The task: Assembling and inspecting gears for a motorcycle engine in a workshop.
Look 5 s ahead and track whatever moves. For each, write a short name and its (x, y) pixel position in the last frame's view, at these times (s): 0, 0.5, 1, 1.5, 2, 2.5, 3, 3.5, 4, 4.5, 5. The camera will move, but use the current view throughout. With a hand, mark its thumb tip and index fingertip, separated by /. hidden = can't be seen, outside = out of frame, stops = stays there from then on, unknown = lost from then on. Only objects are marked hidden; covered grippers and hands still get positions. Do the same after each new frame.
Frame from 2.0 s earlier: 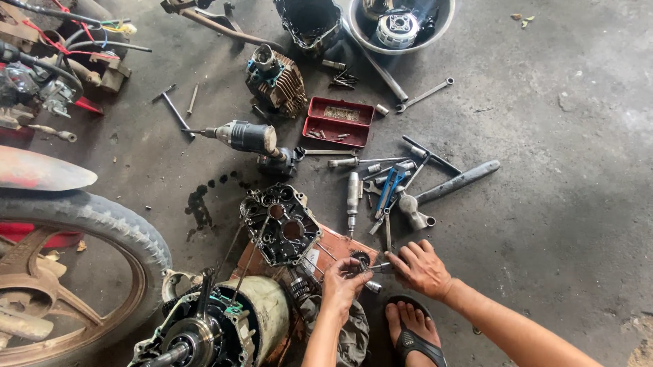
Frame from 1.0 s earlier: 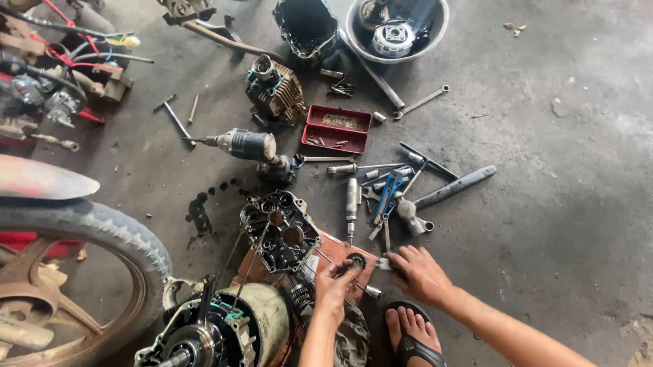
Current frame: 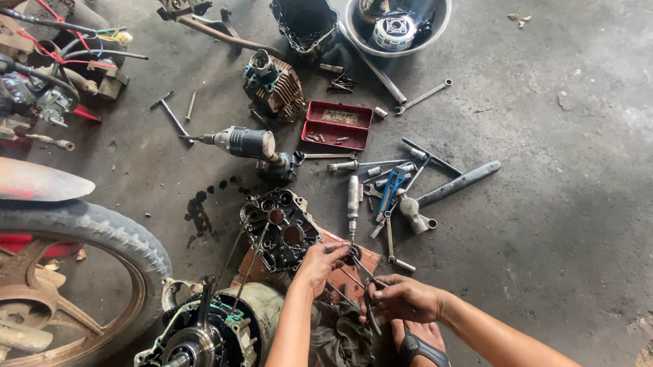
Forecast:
small dark toothed gear: (353, 254) (353, 254) (354, 253) (354, 254) (351, 256) (355, 257) (356, 260) (342, 305) outside outside outside
splined steel shaft: hidden hidden hidden hidden hidden hidden hidden (364, 300) outside outside outside
dark circlip pliers: (369, 285) (370, 285) (374, 284) (374, 283) (373, 286) (405, 254) (418, 264) stops
left hand: (347, 249)/(349, 247) (348, 249)/(350, 248) (348, 252)/(351, 247) (351, 252)/(351, 247) (350, 252)/(348, 247) (366, 261)/(355, 247) (361, 264)/(358, 251) (337, 304)/(340, 289) outside outside outside
right hand: (377, 293)/(376, 295) (376, 283)/(379, 293) (377, 278)/(383, 289) (379, 280)/(386, 289) (380, 286)/(381, 293) (410, 267)/(421, 262) (370, 269)/(360, 254) (370, 313)/(362, 300) outside outside outside

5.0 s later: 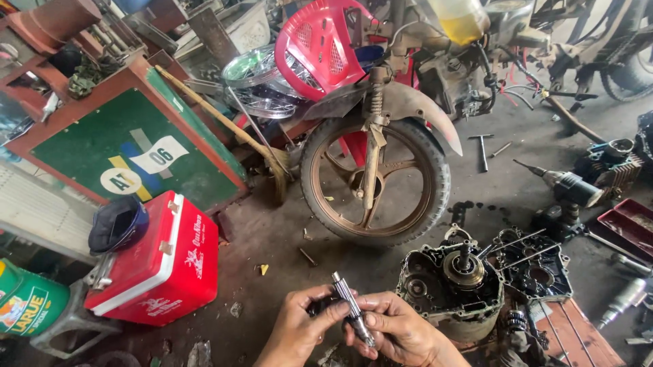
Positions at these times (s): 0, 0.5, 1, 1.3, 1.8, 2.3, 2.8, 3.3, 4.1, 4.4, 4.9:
small dark toothed gear: (318, 306) (317, 296) (310, 303) (314, 309) (324, 313) (320, 302) (319, 309) (328, 309) (331, 308) (336, 308) (338, 312)
splined steel shaft: (353, 309) (342, 288) (336, 283) (339, 285) (350, 292) (350, 285) (370, 332) (401, 349) hidden hidden hidden
left hand: (347, 308)/(353, 298) (339, 296)/(344, 284) (323, 285)/(332, 271) (323, 286)/(335, 271) (327, 288)/(343, 276) (338, 294)/(345, 278) (331, 282)/(344, 269) (337, 289)/(359, 266) (324, 299)/(352, 267) (325, 288)/(365, 264) (327, 299)/(358, 259)
right hand: (366, 321)/(346, 314) (363, 305)/(360, 294) (353, 314)/(363, 291) (355, 314)/(365, 297) (356, 320)/(369, 297) (358, 312)/(363, 285) (378, 349)/(372, 339) (413, 361)/(418, 355) (331, 334)/(351, 293) (334, 335)/(349, 298) (342, 338)/(356, 310)

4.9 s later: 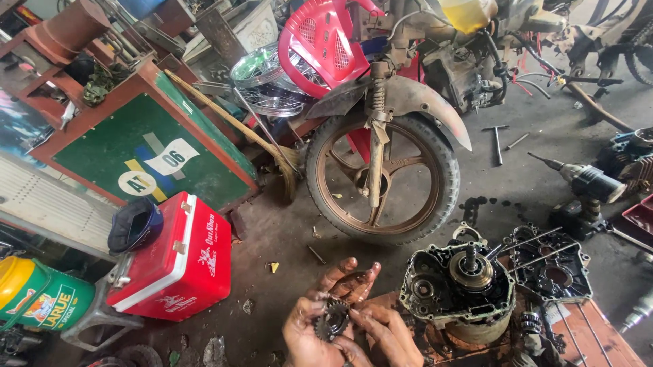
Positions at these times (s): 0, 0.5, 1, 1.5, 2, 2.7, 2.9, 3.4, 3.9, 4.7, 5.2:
small dark toothed gear: (333, 319) (332, 323) (333, 334) (336, 333) (343, 309) (354, 294) (355, 294) (357, 297) stops
left hand: (319, 306)/(352, 266) (332, 327)/(347, 267) (308, 328)/(324, 260) (320, 326)/(331, 259) (313, 302)/(337, 251) (355, 322)/(354, 303) (354, 320)/(355, 306) (341, 307)/(336, 301) (342, 312)/(335, 308) stops
right hand: (338, 345)/(352, 317) (339, 348)/(351, 320) (338, 358)/(345, 319) (340, 357)/(348, 318) (357, 332)/(348, 314) (374, 306)/(357, 296) (375, 307)/(358, 298) (381, 301)/(360, 292) (382, 302)/(360, 298) (379, 306)/(373, 313) (370, 317)/(366, 309)

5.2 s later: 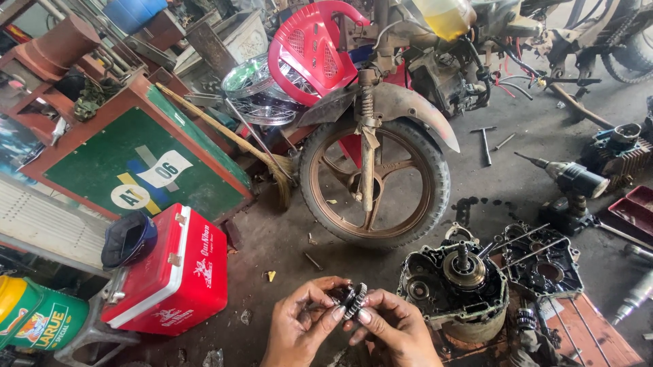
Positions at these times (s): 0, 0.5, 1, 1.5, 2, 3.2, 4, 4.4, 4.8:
small dark toothed gear: (353, 301) (351, 299) (352, 301) (351, 306) (343, 311) (345, 309) (347, 313) (350, 311) (351, 308)
left hand: (340, 317)/(328, 311) (337, 323)/(325, 318) (340, 326)/(328, 320) (339, 327)/(327, 320) (330, 331)/(316, 327) (335, 326)/(322, 325) (323, 320)/(313, 316) stops
right hand: (364, 317)/(360, 310) (358, 321)/(356, 315) (351, 327)/(359, 324) (351, 335)/(358, 323) (353, 327)/(354, 297) (342, 337)/(356, 294) (339, 337)/(360, 293) (343, 336)/(363, 293) (344, 333)/(365, 292)

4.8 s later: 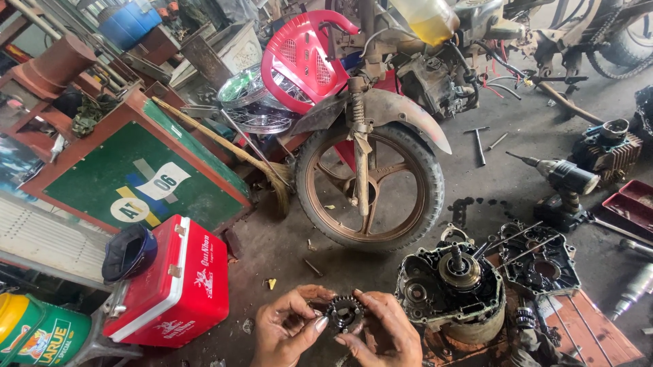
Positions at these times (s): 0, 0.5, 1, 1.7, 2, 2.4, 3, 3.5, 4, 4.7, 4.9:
small dark toothed gear: (345, 313) (342, 309) (330, 311) (331, 312) (332, 311) (336, 306) (339, 307) (338, 308) (343, 309) (349, 309) (348, 307)
left hand: (320, 328)/(308, 324) (322, 328)/(309, 325) (312, 331)/(300, 328) (312, 331)/(301, 330) (312, 332)/(302, 330) (319, 335)/(311, 331) (328, 337)/(322, 333) (331, 339)/(326, 337) (333, 338)/(327, 336) (331, 334)/(326, 332) (333, 334)/(329, 330)
right hand: (338, 338)/(357, 297) (342, 334)/(363, 300) (337, 335)/(349, 303) (343, 333)/(352, 303) (345, 328)/(353, 303) (344, 322)/(353, 294) (342, 325)/(350, 291) (357, 323)/(348, 288) (360, 322)/(352, 287) (363, 315)/(351, 285) (364, 314)/(350, 284)

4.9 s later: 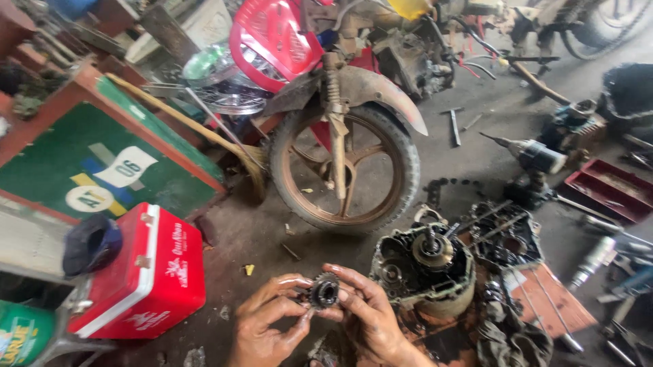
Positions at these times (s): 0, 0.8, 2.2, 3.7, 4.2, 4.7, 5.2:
transmission shaft with stacked gears: (494, 301) (494, 301) (494, 301) (517, 279) (550, 236) (386, 304) (358, 323)
left hand: (309, 319)/(304, 316) (309, 315)/(313, 305) (323, 331)/(321, 306) (340, 331)/(336, 302) (329, 319)/(341, 303) (352, 293)/(355, 275) (353, 343)/(352, 307)
right hand: (340, 297)/(327, 268) (327, 306)/(325, 304) (395, 341)/(401, 341) (495, 284)/(522, 272) (506, 247)/(538, 224) (383, 338)/(375, 283) (370, 359)/(356, 286)

